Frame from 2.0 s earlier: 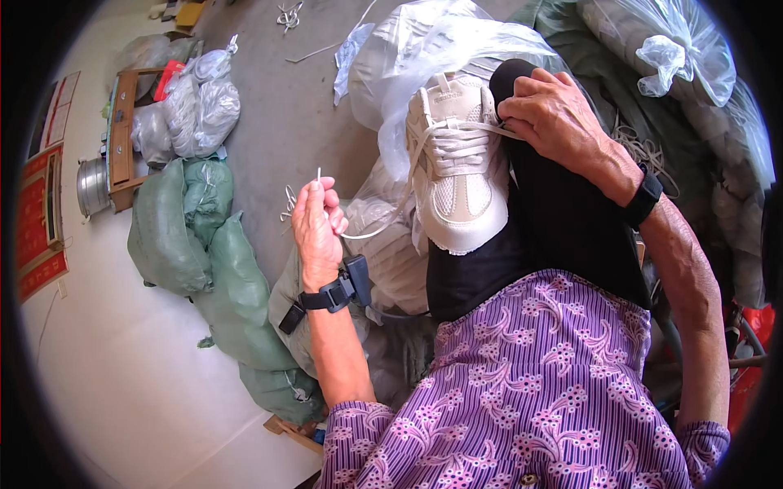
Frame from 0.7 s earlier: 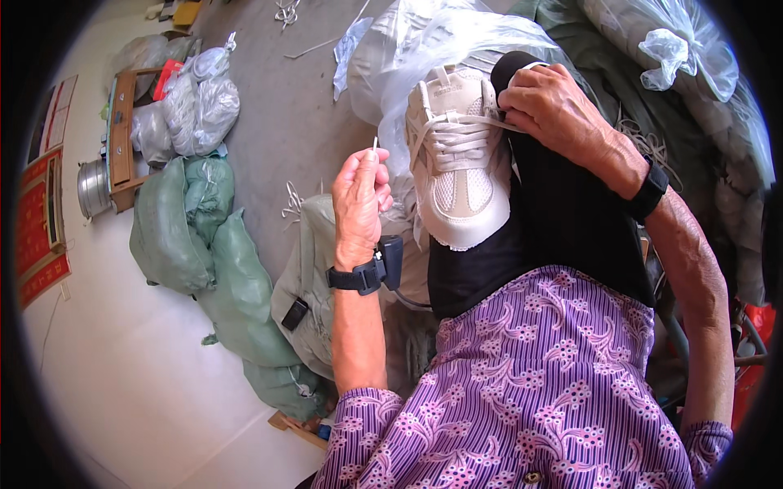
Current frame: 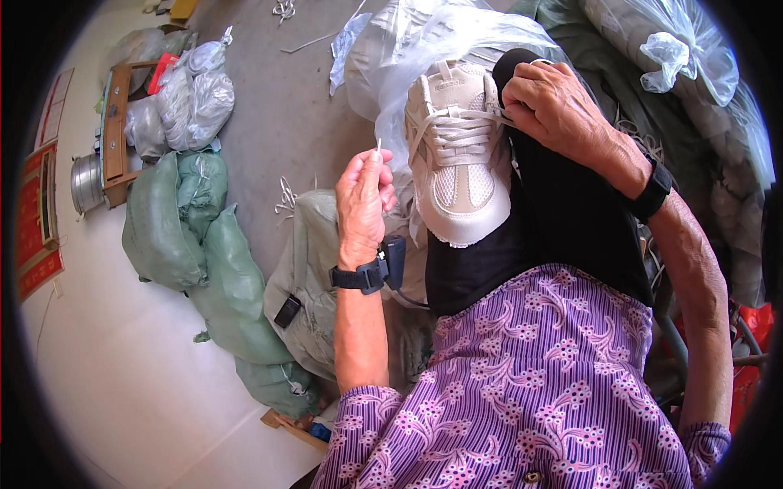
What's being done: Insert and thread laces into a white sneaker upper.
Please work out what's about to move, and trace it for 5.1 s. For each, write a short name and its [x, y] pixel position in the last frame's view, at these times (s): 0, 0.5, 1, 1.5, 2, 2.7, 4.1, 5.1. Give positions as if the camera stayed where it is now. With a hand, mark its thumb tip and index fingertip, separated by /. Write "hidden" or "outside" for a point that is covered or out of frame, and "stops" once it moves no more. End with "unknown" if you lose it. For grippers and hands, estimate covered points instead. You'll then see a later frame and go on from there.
left hand: [375, 152]/[388, 155] [376, 151]/[390, 155] [386, 134]/[399, 139] [413, 119]/[419, 132] [413, 102]/[412, 115] [415, 117]/[419, 128] [423, 107]/[427, 127] [428, 112]/[437, 128]
right hand: [513, 106]/[520, 103] [510, 99]/[515, 96] [505, 96]/[510, 95] [506, 101]/[507, 96] [506, 100]/[507, 99] [509, 100]/[508, 97] [479, 83]/[472, 75] [447, 97]/[441, 100]

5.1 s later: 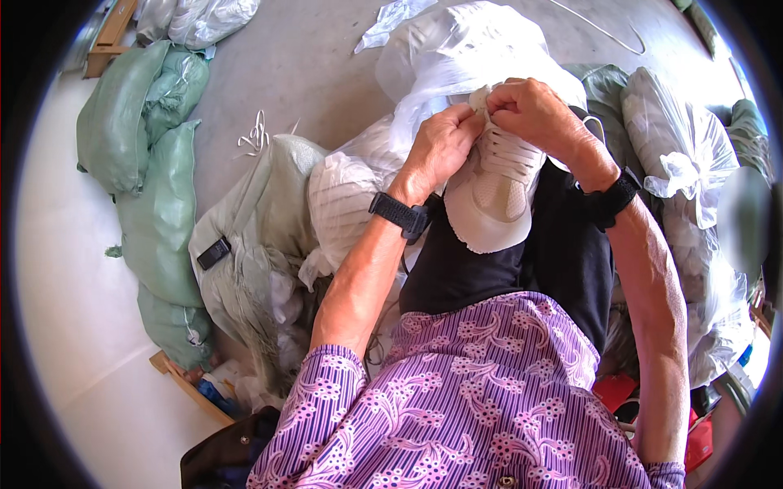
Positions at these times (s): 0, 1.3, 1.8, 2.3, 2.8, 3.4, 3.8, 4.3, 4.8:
white sneaker upper: [498, 167] [525, 167] [525, 167] [527, 167] [510, 167] [515, 169] [507, 168] stops
white shoelace: [510, 149] [502, 136] [498, 135] [531, 144] [513, 154] [523, 151] [544, 148] stops
left hand: [481, 117]/[475, 134] [395, 70]/[422, 54] [446, 92]/[467, 104] [533, 126]/[526, 130] [529, 137]/[527, 143] [525, 133]/[525, 128] [528, 144]/[524, 136] [536, 150]/[532, 145] [548, 147]/[541, 143]
right hand: [503, 114]/[494, 112] [539, 118]/[539, 110] [656, 160]/[658, 162] [573, 144]/[579, 141] [543, 147]/[546, 142] [538, 138]/[536, 130] [584, 107]/[570, 124] [651, 132]/[640, 144] unknown

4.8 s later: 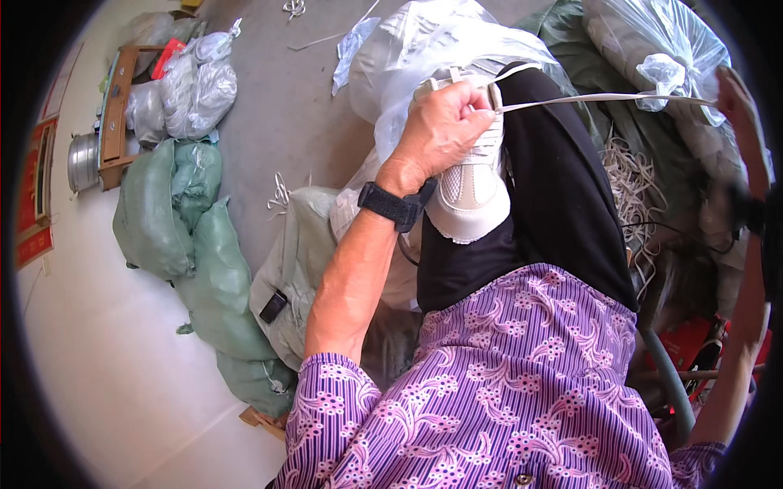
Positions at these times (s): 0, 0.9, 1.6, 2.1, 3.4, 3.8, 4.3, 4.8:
white shoelace: [499, 112] [466, 123] [519, 129] [517, 125] [467, 129] stops
left hand: [505, 114]/[499, 113] [454, 65]/[449, 71] [526, 132]/[522, 115] [515, 123]/[507, 111] [312, 126]/[328, 119] [304, 124]/[319, 117] [301, 130]/[317, 123] [311, 136]/[326, 130]

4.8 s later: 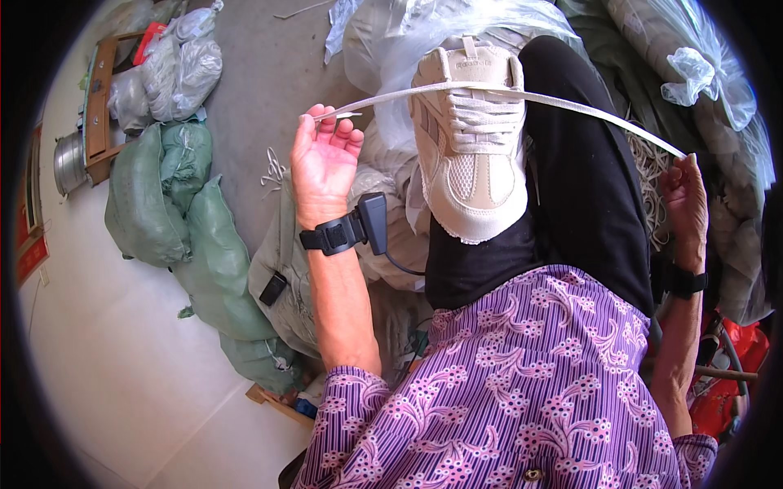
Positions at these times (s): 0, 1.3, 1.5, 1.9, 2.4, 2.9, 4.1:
left hand: [302, 116]/[319, 108] [337, 122]/[351, 119] [340, 122]/[354, 119] [348, 123]/[362, 120] [362, 128]/[374, 125] [374, 133]/[385, 131] [382, 129]/[397, 128]
right hand: [693, 160]/[684, 161] [640, 148]/[638, 151] [632, 151]/[636, 150] [615, 162]/[626, 147] [620, 140]/[623, 112] [628, 136]/[618, 121] [628, 134]/[635, 86]

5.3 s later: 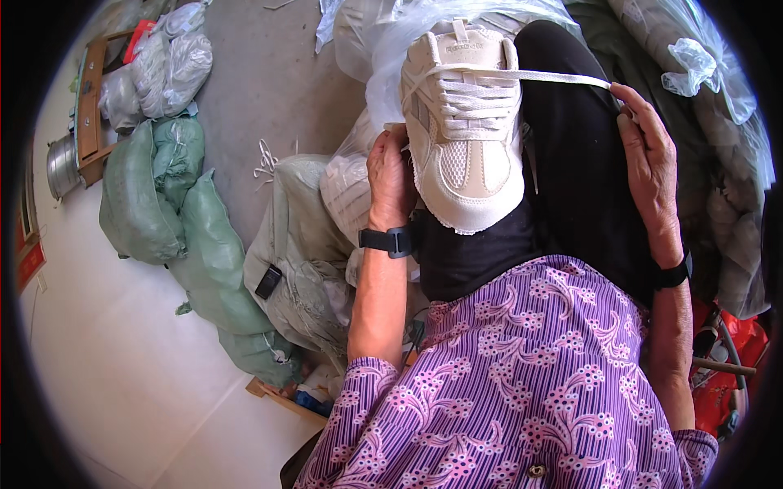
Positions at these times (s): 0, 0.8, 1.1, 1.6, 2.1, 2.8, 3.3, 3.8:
white shoelace: [475, 93] [475, 94] [475, 94] [477, 97] [477, 88] [480, 69] [485, 69] [480, 101]
left hand: [398, 127]/[415, 124] [399, 127]/[419, 128] [385, 122]/[400, 122] [266, 133]/[280, 118] [230, 118]/[244, 93] [229, 115]/[245, 96] [227, 127]/[244, 108] [223, 158]/[228, 143]
right hand: [624, 116]/[616, 89] [624, 117]/[614, 91] [625, 113]/[614, 87] [622, 98]/[621, 53] [607, 94]/[592, 43] unknown

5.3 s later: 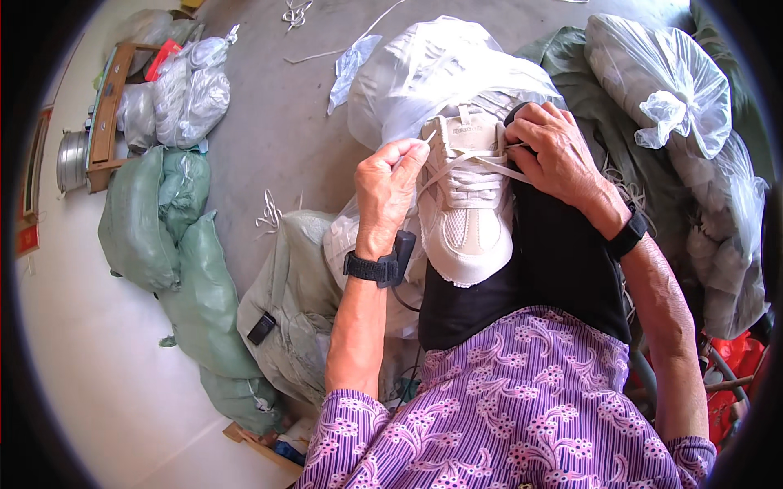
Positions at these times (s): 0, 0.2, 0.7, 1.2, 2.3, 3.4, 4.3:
white sneaker upper: [466, 198] [467, 196] [466, 197] [469, 201] [477, 197] [473, 215] [472, 205]
white shoelace: [472, 175] [473, 174] [472, 173] [473, 174] [489, 169] [478, 200] [479, 193]
left hand: [423, 145]/[421, 147] [427, 150]/[426, 149] [428, 143]/[428, 150] [437, 143]/[435, 148] [352, 129]/[371, 119] [463, 136]/[457, 138] [496, 149]/[499, 163]
right hand: [521, 151]/[518, 142] [518, 150]/[517, 142] [521, 152]/[520, 142] [469, 136]/[452, 132] [494, 131]/[490, 128] [505, 136]/[496, 124] [511, 159]/[507, 153]

